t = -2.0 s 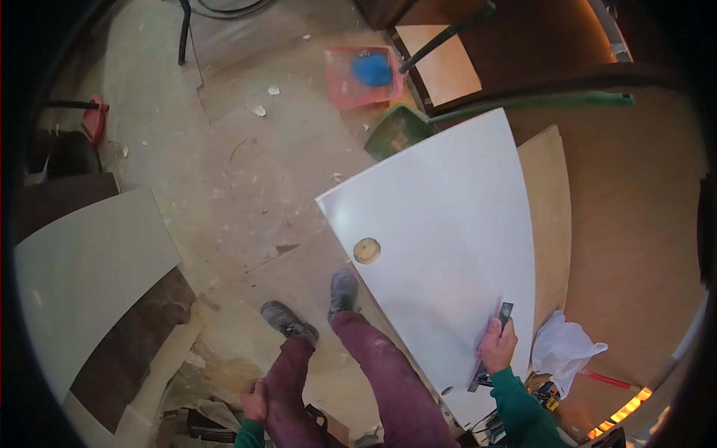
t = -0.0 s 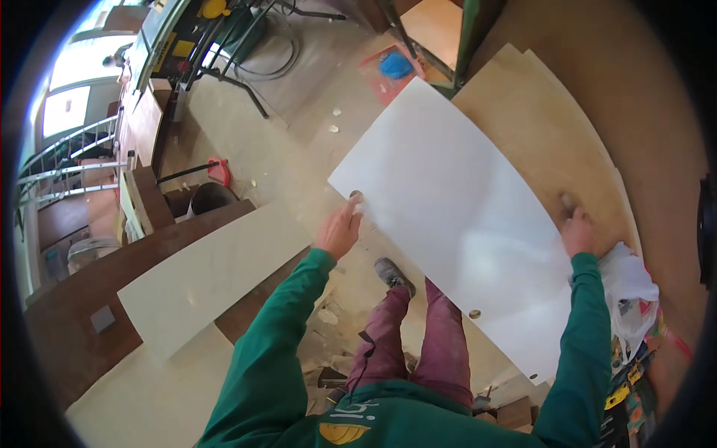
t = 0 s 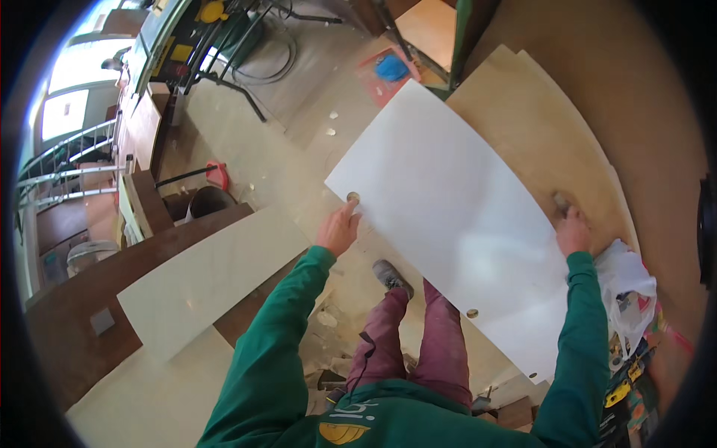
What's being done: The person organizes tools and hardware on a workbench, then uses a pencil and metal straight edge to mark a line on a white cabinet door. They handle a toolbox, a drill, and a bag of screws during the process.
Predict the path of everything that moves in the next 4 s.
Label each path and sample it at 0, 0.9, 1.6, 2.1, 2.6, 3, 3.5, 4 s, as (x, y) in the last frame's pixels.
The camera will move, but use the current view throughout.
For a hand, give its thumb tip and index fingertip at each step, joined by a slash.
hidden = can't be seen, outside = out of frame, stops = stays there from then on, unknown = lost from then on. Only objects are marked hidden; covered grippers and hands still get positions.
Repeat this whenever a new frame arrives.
metal combination square: (563, 208) (575, 259) stops
yellow corded jigsaw: hidden (619, 391) (619, 391) (619, 391) (619, 391) (616, 385) (620, 398) (598, 428)
left hand: (354, 216)/(354, 206) (373, 303)/(376, 300) unknown
right hand: (564, 215)/(571, 209) (448, 381)/(449, 380) (519, 379)/(517, 378) (577, 342)/(575, 341) (593, 375)/(595, 372) (608, 389)/(607, 390) (612, 394)/(610, 388) (583, 428)/(583, 420)

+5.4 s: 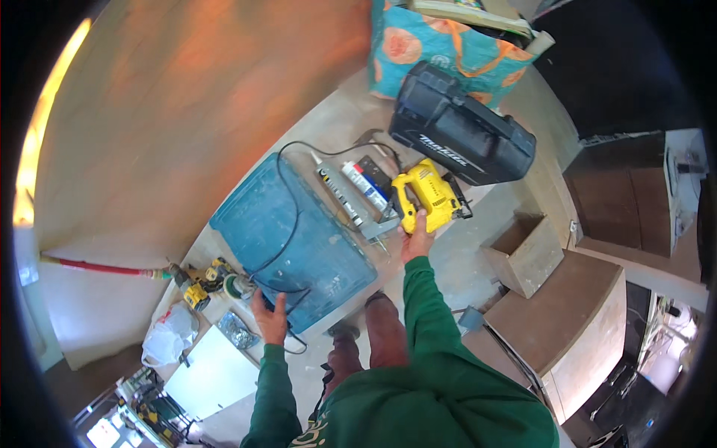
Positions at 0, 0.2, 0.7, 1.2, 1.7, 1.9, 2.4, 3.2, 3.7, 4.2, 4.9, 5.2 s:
dark gray angle grinder: (244, 290) (244, 290) (244, 290) (244, 290) (244, 290) (244, 290) (244, 290) (244, 290) (266, 291) (273, 307) (278, 309) (271, 314)
left hand: (280, 294)/(263, 286) (298, 302)/(278, 289) (282, 314)/(289, 315) (310, 359)/(300, 338) (285, 329)/(285, 325) (261, 324)/(263, 321) (213, 275)/(201, 281) (200, 297)/(194, 308) (279, 290)/(266, 299) (285, 308)/(271, 312) (287, 310)/(274, 315) (279, 317)/(269, 321)
right hand: (423, 211)/(422, 212) (422, 211)/(413, 216) (338, 278)/(340, 260) (283, 332)/(268, 317) (358, 84)/(351, 92) (334, 165)/(331, 175) (288, 281)/(275, 248) (287, 269)/(282, 251) (336, 162)/(348, 153) (278, 300)/(268, 286) (285, 310)/(278, 300) (304, 295)/(282, 286)

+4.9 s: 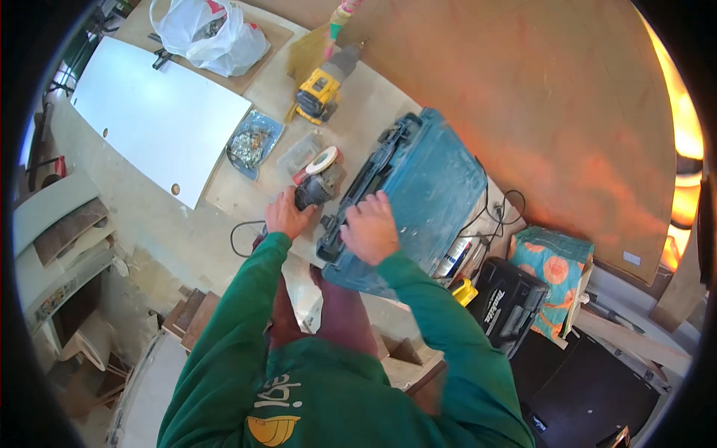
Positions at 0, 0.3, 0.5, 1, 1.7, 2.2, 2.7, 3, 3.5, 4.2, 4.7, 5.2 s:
blue plastic toolbox: (406, 204) (424, 228) (436, 230) (447, 236) (440, 226) (407, 204) stops
metal snips with dark handles: hidden (422, 249) (422, 249) (422, 249) (408, 237) (341, 253) (259, 271) (279, 228) (293, 213) (283, 217) (340, 268) (336, 274)
left hand: (314, 207)/(296, 189) (311, 206)/(296, 190) (338, 221)/(329, 209) (407, 251)/(397, 245) (400, 263)/(391, 253) (268, 303)/(272, 284) (217, 198)/(219, 195) (252, 219)/(261, 229) (291, 230)/(299, 221) (304, 235)/(304, 228) (264, 165)/(259, 174) (257, 150)/(255, 157)
right hand: (348, 228)/(356, 215) (455, 300)/(458, 278) (475, 315)/(478, 295) (490, 324)/(492, 309) (471, 312)/(474, 297) (288, 307)/(276, 284) (251, 300)/(268, 288) (266, 254)/(283, 250) (290, 247)/(310, 224) (300, 252)/(313, 214) (331, 294)/(353, 273) (328, 301)/(350, 280)

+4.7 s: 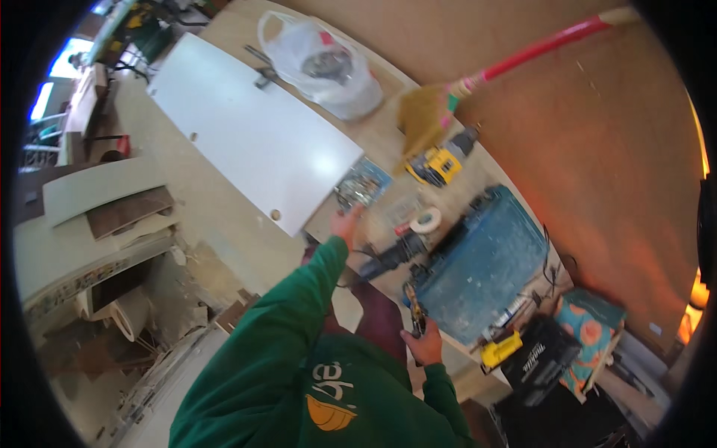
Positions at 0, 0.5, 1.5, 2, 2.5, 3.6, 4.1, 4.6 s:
metal snips with dark handles: (416, 311) (411, 316) (415, 315) (417, 333) (414, 348) (415, 348) (419, 345) (422, 339)
small clear plastic hardware bag: (361, 186) (368, 180) (308, 270) (264, 369) (294, 384) (307, 393) (325, 391) (340, 393)
left hand: (363, 206)/(353, 210) (358, 190)/(354, 194) (285, 242)/(305, 219) (240, 300)/(263, 251) (258, 301)/(278, 264) (266, 299)/(278, 270) (285, 294)/(301, 271) (298, 295)/(321, 269)
right hand: (403, 332)/(424, 317) (399, 337)/(420, 322) (395, 352)/(429, 314) (392, 383)/(435, 325) (392, 391)/(432, 339) (392, 384)/(426, 342) (396, 384)/(434, 331) (401, 373)/(442, 330)

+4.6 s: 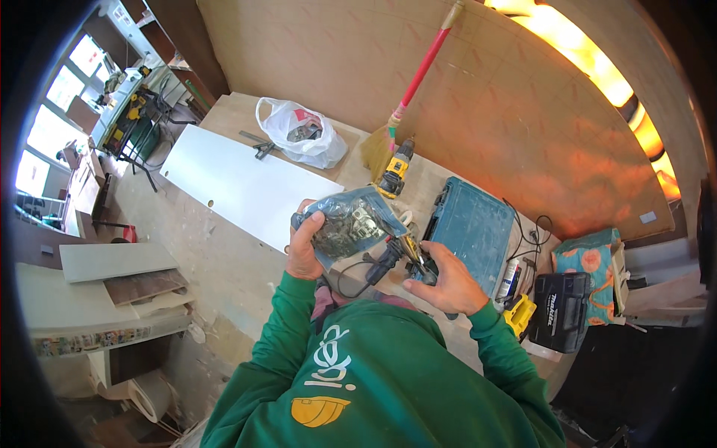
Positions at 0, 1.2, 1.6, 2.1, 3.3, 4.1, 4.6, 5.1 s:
metal snips with dark handles: (412, 253) (416, 253) (409, 244) (412, 239) (424, 241) (407, 249) (418, 248) (440, 255)
small clear plastic hardware bag: (350, 224) (360, 224) (363, 227) (371, 227) (406, 213) (399, 210) (388, 219) (393, 254)
left hand: (318, 214)/(328, 203) (331, 213)/(335, 211) (338, 213)/(341, 212) (347, 216)/(348, 217) (384, 217)/(387, 210) (384, 219)/(389, 198) (376, 217)/(374, 218) (391, 235)/(392, 235)
right hand: (409, 284)/(424, 245) (410, 286)/(421, 250) (404, 282)/(415, 251) (405, 277)/(418, 246) (422, 279)/(438, 242) (396, 273)/(416, 265) (416, 283)/(435, 255) (445, 290)/(455, 252)

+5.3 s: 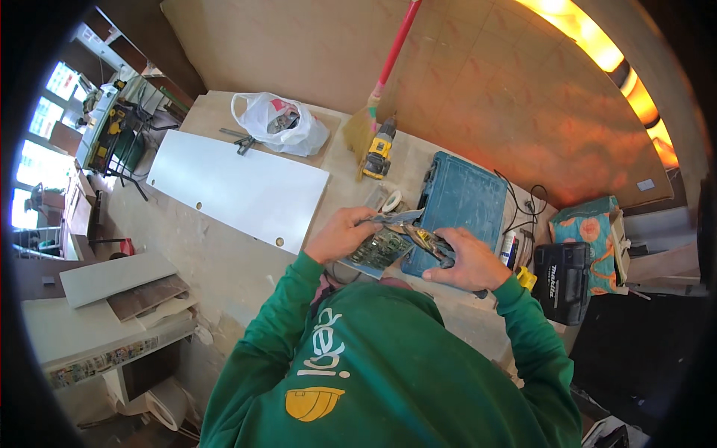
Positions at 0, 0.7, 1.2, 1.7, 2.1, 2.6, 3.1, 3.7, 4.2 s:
metal snips with dark handles: (425, 241) (416, 244) (455, 222) (462, 216) stops
small clear plastic hardware bag: (382, 241) (377, 252) (378, 261) (365, 249) (347, 242) (339, 223) (321, 213) (343, 145) (343, 145)
left hand: (377, 227)/(380, 226) (381, 237)/(381, 237) (382, 239)/(382, 242) (355, 216)/(362, 224) (328, 222)/(343, 228) (330, 204)/(330, 213) (310, 198)/(311, 205) (329, 183)/(327, 185) (346, 217)/(348, 206)
right hand: (430, 277)/(440, 235) (422, 278)/(427, 244) (442, 231)/(453, 228) (403, 211)/(406, 205) (361, 224)/(359, 228) (355, 231)/(353, 231) (352, 233)/(357, 232) (358, 238)/(357, 235) (365, 239)/(362, 236)

